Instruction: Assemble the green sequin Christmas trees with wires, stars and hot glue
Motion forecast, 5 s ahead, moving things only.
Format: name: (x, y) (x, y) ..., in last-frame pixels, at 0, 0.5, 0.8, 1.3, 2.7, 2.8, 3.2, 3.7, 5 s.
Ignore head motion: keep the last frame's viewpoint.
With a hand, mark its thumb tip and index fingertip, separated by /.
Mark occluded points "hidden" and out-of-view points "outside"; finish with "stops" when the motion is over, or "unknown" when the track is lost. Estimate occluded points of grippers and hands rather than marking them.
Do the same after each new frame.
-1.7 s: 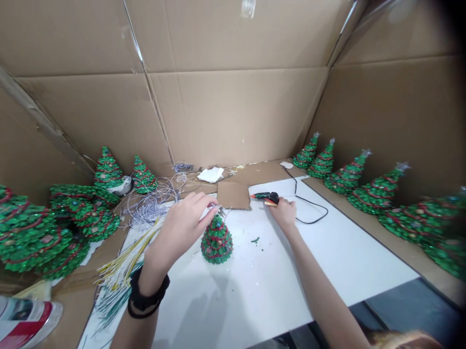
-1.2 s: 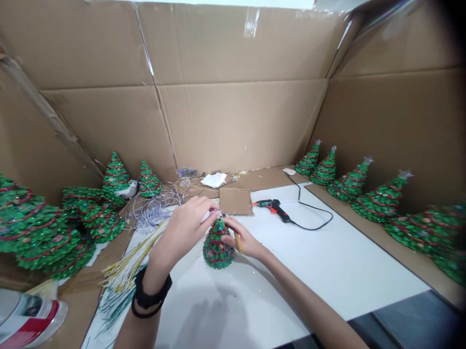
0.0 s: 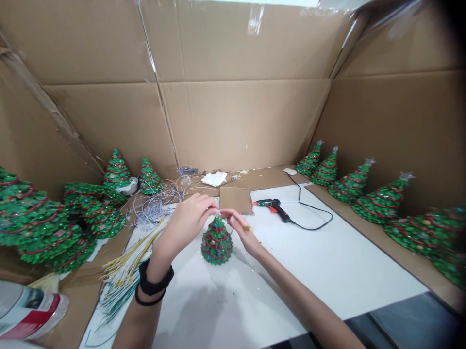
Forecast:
green sequin Christmas tree with silver star: (216, 241) (214, 243) (211, 245) (210, 245) (218, 251) (217, 251) (217, 249) (216, 252) (217, 260)
wooden-handled needle tool: (245, 228) (234, 214) (235, 218) (236, 221) (234, 218) (230, 220) (233, 224) (234, 225) (227, 232)
left hand: (215, 208)/(218, 214) (217, 208)/(215, 218) (217, 207)/(216, 216) (219, 212)/(217, 220) (213, 206)/(222, 204) stops
right hand: (228, 218)/(219, 214) (219, 200)/(209, 208) (222, 202)/(213, 216) (222, 203)/(215, 217) (220, 205)/(213, 212) (219, 205)/(212, 211) (221, 208)/(213, 214) (221, 209)/(212, 217) (211, 228)/(207, 217)

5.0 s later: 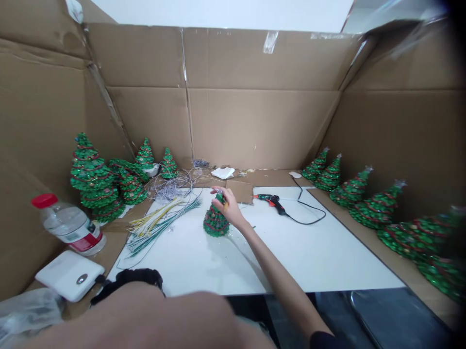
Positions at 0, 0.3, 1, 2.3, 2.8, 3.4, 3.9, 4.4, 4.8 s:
green sequin Christmas tree with silver star: (216, 218) (221, 213) (255, 188) (227, 224) stops
wooden-handled needle tool: (226, 204) (234, 191) (299, 172) (258, 212) (222, 224) (205, 208) (207, 205) (212, 192) (233, 167)
thin green wire strands: hidden hidden hidden hidden hidden hidden (174, 214) (181, 209) (189, 187)
right hand: (215, 198)/(213, 191) (230, 181)/(225, 192) (288, 152)/(277, 164) (249, 194)/(241, 194) (204, 212)/(206, 208) (195, 209)/(202, 201) (194, 203)/(197, 200) (206, 182)/(204, 189) (229, 156)/(222, 163)

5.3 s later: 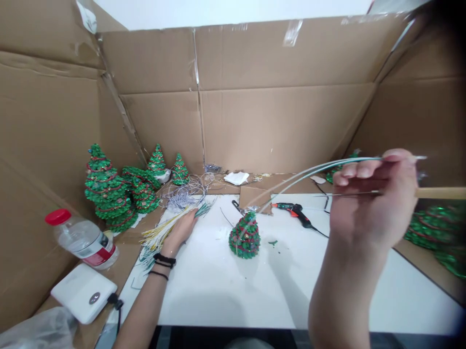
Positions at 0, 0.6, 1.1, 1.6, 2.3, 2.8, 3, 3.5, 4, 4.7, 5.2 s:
wooden-handled needle tool: (386, 192) (404, 189) (416, 177) (337, 180) (330, 191) (347, 195) (342, 190) (336, 188) (429, 187) (285, 196) (265, 191)
thin green wire strands: (302, 175) (296, 184) (278, 189) (277, 200) (275, 205) (267, 233) (267, 225) (267, 214) (306, 182) (249, 176) (256, 194)
left hand: (196, 219)/(198, 210) (277, 192)/(286, 200) (232, 193)/(232, 202) (263, 185)/(268, 187) (273, 205)/(268, 216) (285, 205)/(279, 213) (286, 203)/(280, 212) (284, 194)/(278, 200) (251, 196)/(246, 202) (245, 179)/(243, 182) (260, 191)/(260, 196)
right hand: (403, 156)/(389, 162) (354, 162)/(327, 161) (365, 162)/(343, 163) (301, 174)/(275, 172) (290, 187)/(270, 185) (307, 189)/(282, 188) (302, 181)/(277, 186) (289, 177)/(279, 160) (377, 160)/(388, 144) (275, 181)/(264, 157) (262, 188)/(257, 190)

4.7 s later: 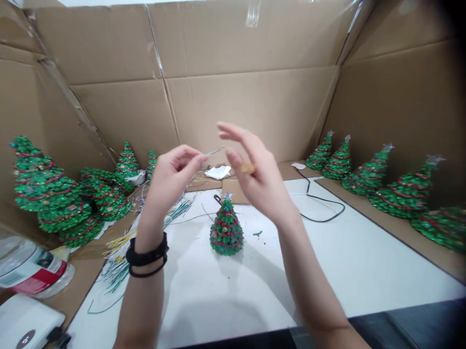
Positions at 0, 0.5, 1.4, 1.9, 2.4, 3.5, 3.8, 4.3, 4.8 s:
green sequin Christmas tree with silver star: (226, 230) (226, 230) (226, 230) (226, 230) (226, 230) (226, 230) (223, 222) (206, 218) (209, 217)
wooden-handled needle tool: (246, 168) (230, 170) (248, 167) (253, 167) (257, 169) (321, 174) (292, 185) (244, 213) (244, 214)
thin green wire strands: (209, 154) (220, 176) (218, 170) (218, 171) (221, 174) (255, 165) (258, 180) (277, 205) (291, 224)
left hand: (205, 157)/(204, 163) (224, 171)/(227, 178) (214, 169)/(216, 173) (215, 160)/(213, 176) (214, 154)/(216, 184) (235, 223)/(230, 187) (230, 227)/(228, 205) (219, 227)/(226, 213) (235, 230)/(232, 214)
right hand: (233, 151)/(215, 122) (226, 167)/(220, 171) (227, 168)/(224, 175) (226, 167)/(225, 174) (229, 165)/(226, 174) (269, 166)/(266, 173) (267, 179)/(267, 183) (236, 217)/(240, 221) (236, 220)/(241, 223)

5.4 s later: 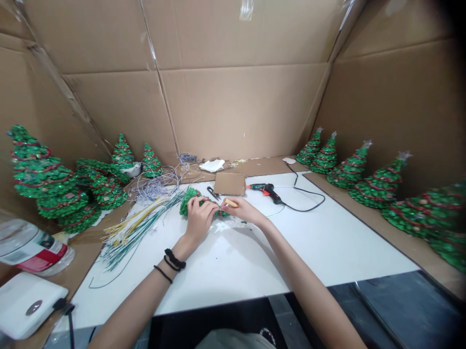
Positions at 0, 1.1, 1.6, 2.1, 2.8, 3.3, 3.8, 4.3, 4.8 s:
left hand: (215, 207)/(218, 210) (176, 193)/(184, 197) (187, 196)/(188, 207) (186, 196)/(186, 209) (185, 196)/(187, 209) (185, 196)/(186, 209) (185, 196)/(187, 209) (186, 197)/(189, 208) (187, 196)/(193, 206)
right hand: (222, 209)/(223, 211) (229, 209)/(228, 211) (232, 210)/(227, 207) (232, 209)/(232, 212) (237, 210)/(238, 213) (234, 207)/(235, 209) (232, 206)/(229, 208) (242, 209)/(244, 213) (237, 204)/(237, 206)

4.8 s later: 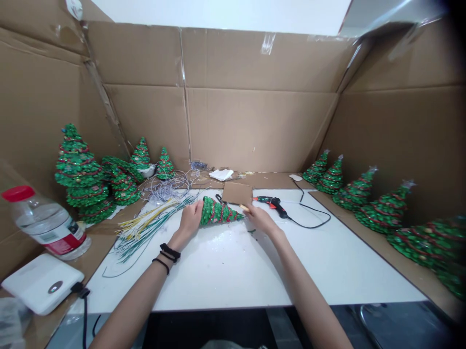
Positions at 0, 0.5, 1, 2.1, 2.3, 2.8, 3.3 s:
left hand: (200, 199)/(204, 210) (193, 204)/(199, 204) (194, 213)/(198, 217) (202, 214)/(204, 216) (200, 212)/(204, 214) (203, 206)/(206, 209) (201, 207)/(205, 209)
right hand: (246, 212)/(245, 215) (247, 214)/(252, 217) (248, 215)/(253, 219) (248, 215)/(250, 217) (249, 214)/(249, 217) stops

